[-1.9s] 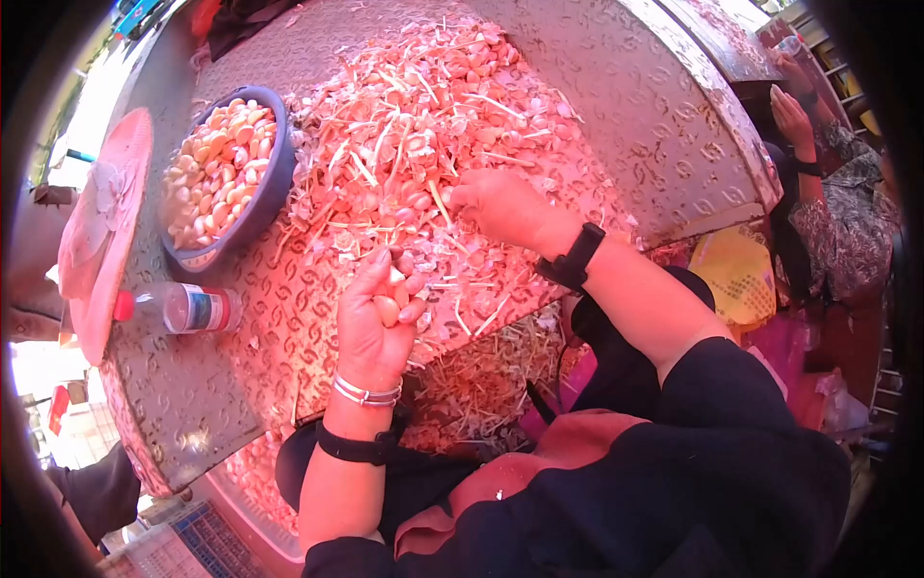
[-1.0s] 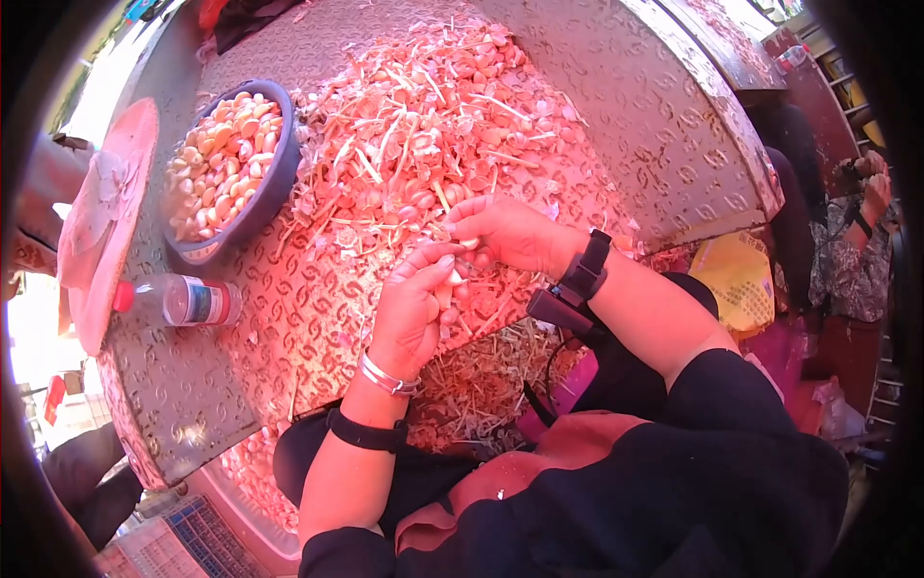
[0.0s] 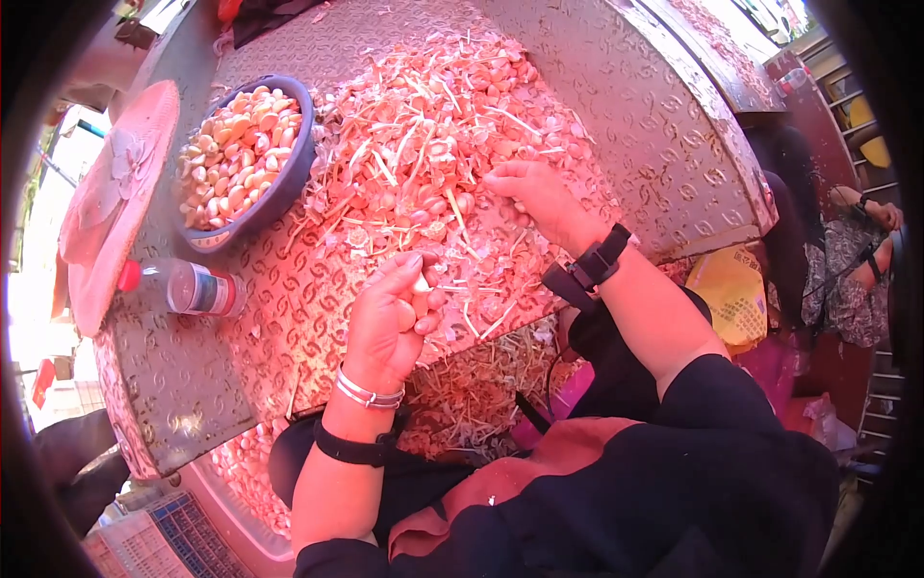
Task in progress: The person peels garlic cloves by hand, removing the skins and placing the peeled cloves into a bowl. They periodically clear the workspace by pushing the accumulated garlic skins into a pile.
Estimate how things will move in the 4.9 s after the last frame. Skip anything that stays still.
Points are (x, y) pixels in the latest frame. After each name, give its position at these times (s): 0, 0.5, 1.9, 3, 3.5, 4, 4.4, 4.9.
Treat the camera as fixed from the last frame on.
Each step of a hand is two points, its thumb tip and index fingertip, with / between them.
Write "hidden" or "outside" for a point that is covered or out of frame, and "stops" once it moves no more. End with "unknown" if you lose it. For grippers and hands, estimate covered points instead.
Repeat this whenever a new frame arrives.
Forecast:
handful of garlic cloves: (419, 293) (389, 296) (416, 286) (421, 289) (414, 286) (428, 282) (420, 271) (399, 285)
left hand: (412, 262)/(427, 259) (376, 257)/(395, 254) (420, 246)/(421, 235) (421, 240)/(433, 255) (421, 239)/(435, 250) (449, 256)/(452, 255) (407, 235)/(439, 235) (374, 244)/(401, 246)
right hand: (494, 182)/(496, 190) (445, 180)/(425, 178) (469, 213)/(463, 197) (444, 246)/(420, 229) (435, 230)/(423, 231) (444, 217)/(443, 216) (464, 170)/(435, 188) (466, 203)/(446, 175)

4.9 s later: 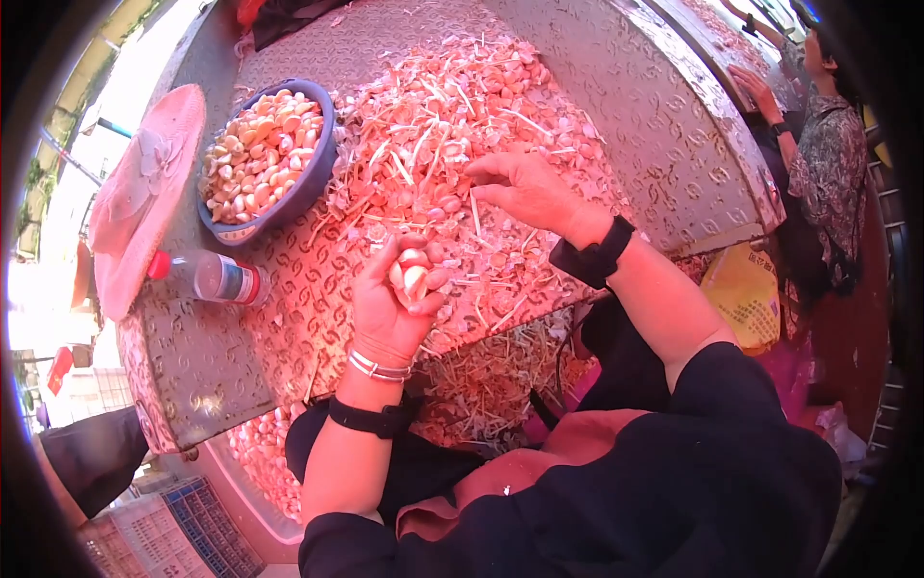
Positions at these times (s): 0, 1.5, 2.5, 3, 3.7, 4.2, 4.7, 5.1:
left hand: (389, 238)/(414, 240) (430, 278)/(428, 257) (448, 272)/(454, 256) (447, 264)/(455, 254) (453, 270)/(458, 249) (453, 274)/(448, 242) (417, 253)/(437, 251) (414, 252)/(417, 236)
right hand: (477, 201)/(459, 174) (461, 245)/(443, 212) (455, 285)/(440, 268) (454, 273)/(449, 260) (449, 290)/(434, 267) (444, 243)/(429, 233) (430, 228)/(422, 233) (496, 199)/(496, 192)

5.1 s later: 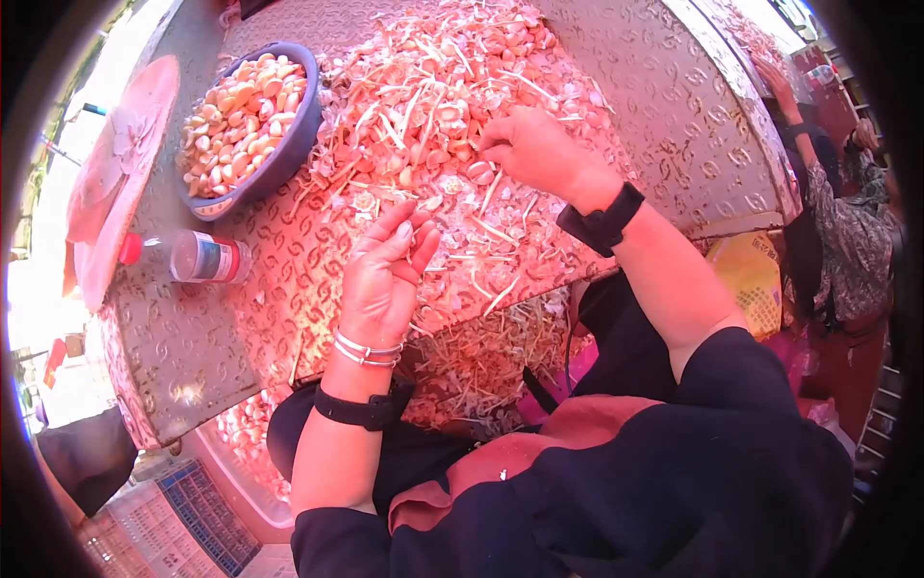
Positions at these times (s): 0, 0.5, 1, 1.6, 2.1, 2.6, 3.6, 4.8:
left hand: (403, 222)/(407, 205) (365, 217)/(384, 213) (282, 182)/(302, 174) (374, 222)/(378, 210) (410, 232)/(402, 225) (407, 217)/(405, 204) (415, 217)/(425, 191) (414, 212)/(419, 207)
right hand: (495, 165)/(496, 158) (483, 180)/(467, 167) (443, 197)/(438, 192) (412, 182)/(406, 180) (423, 218)/(417, 212) (419, 204)/(412, 197) (497, 178)/(489, 165) (444, 180)/(433, 185)

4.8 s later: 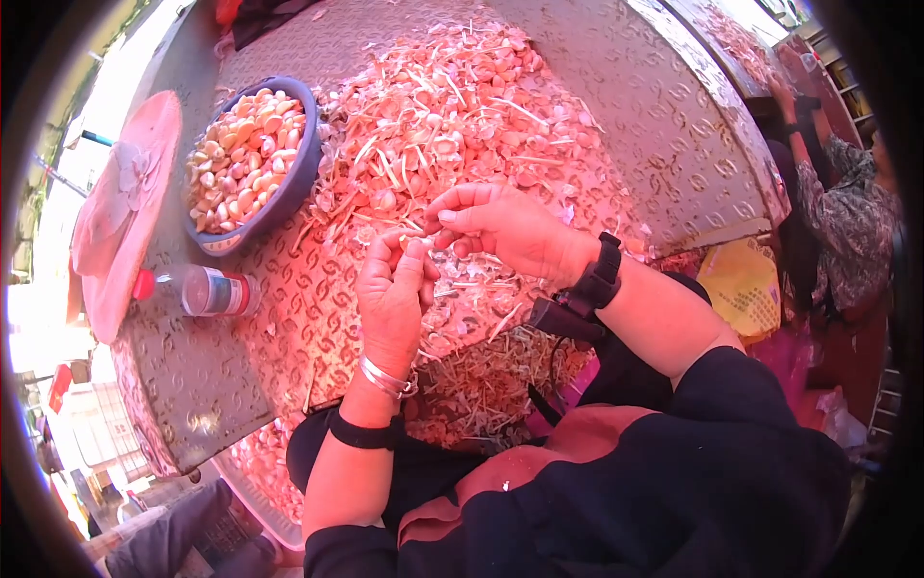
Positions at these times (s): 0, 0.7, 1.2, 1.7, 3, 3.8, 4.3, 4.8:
garlic clove: hidden hidden hidden hidden (459, 202) (462, 226) (448, 218) (445, 236)
handful of garlic cloves: hidden (447, 255) (464, 282) hidden (429, 229) (443, 251) (434, 238) (439, 258)
left hand: (417, 246)/(421, 241) (430, 244)/(444, 234) (459, 260)/(458, 251) (640, 538)/(659, 510) (450, 221)/(441, 198) (464, 243)/(465, 233) (454, 227)/(453, 218) (430, 232)/(438, 228)
right hand: (444, 215)/(434, 221) (472, 258)/(456, 239) (482, 253)/(477, 246) (529, 187)/(531, 181) (474, 221)/(463, 194) (473, 226)/(465, 224) (467, 227)/(453, 214) (470, 224)/(464, 216)

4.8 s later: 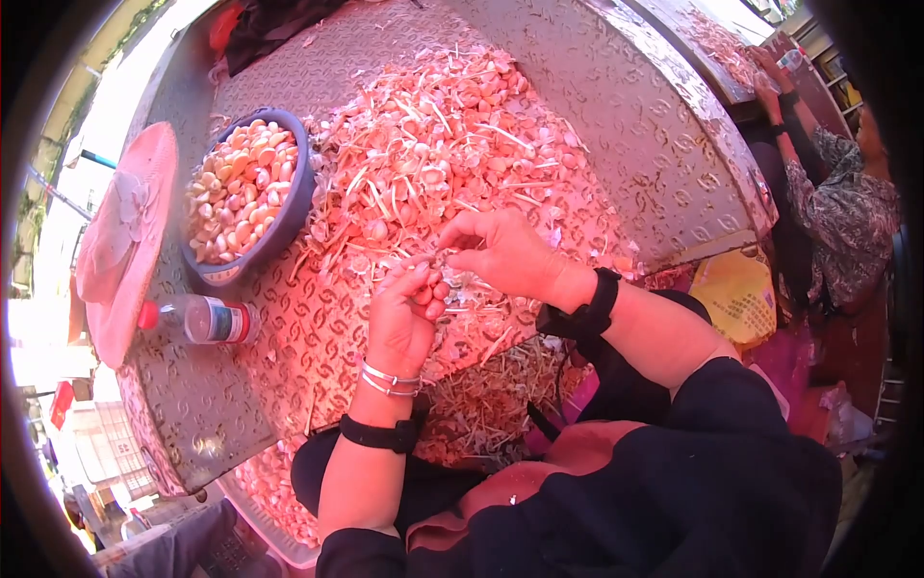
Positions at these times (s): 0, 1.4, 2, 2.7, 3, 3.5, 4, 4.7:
garlic clove: hidden hidden hidden (465, 243) (450, 270) (443, 269) (433, 273) hidden
handful of garlic cloves: (429, 288) (429, 291) (425, 298) (438, 315) hidden hidden hidden hidden
left hand: (419, 263)/(427, 258) (427, 275)/(440, 266) (409, 272)/(420, 253) (439, 276)/(441, 257) (449, 278)/(441, 259) (452, 274)/(444, 259) (434, 274)/(430, 264) (552, 569)/(568, 570)
right hand: (456, 254)/(451, 246) (537, 218)/(525, 204) (546, 198)/(541, 188) (473, 244)/(459, 235) (460, 273)/(443, 256) (451, 266)/(444, 244) (442, 263)/(433, 254) (536, 180)/(537, 169)

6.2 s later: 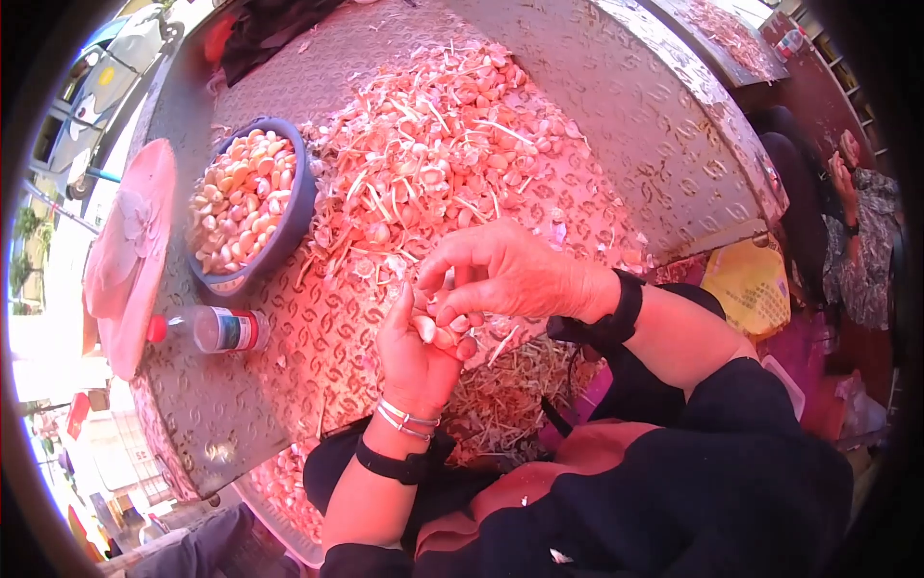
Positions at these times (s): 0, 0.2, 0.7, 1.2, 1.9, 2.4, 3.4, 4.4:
handful of garlic cloves: (437, 331) (416, 324) (254, 492) hidden hidden hidden hidden hidden
loose garlic skins: (491, 332) (491, 332) (432, 329) (456, 315) (456, 315) (453, 309) (527, 397) hidden
pile of garlic and skins: (423, 144) (423, 144) (423, 144) (423, 144) (423, 144) (423, 144) (423, 144) (425, 168)
left hand: (403, 283)/(446, 280) (392, 288)/(418, 287) (231, 479)/(244, 472) (277, 480)/(273, 480) unknown
right hand: (447, 313)/(433, 297) (474, 235)/(465, 217) (479, 330)/(466, 319) (567, 229)/(558, 218) (611, 259)/(603, 244) (523, 305)/(519, 251) (595, 394)/(574, 375) (438, 90)/(439, 73)

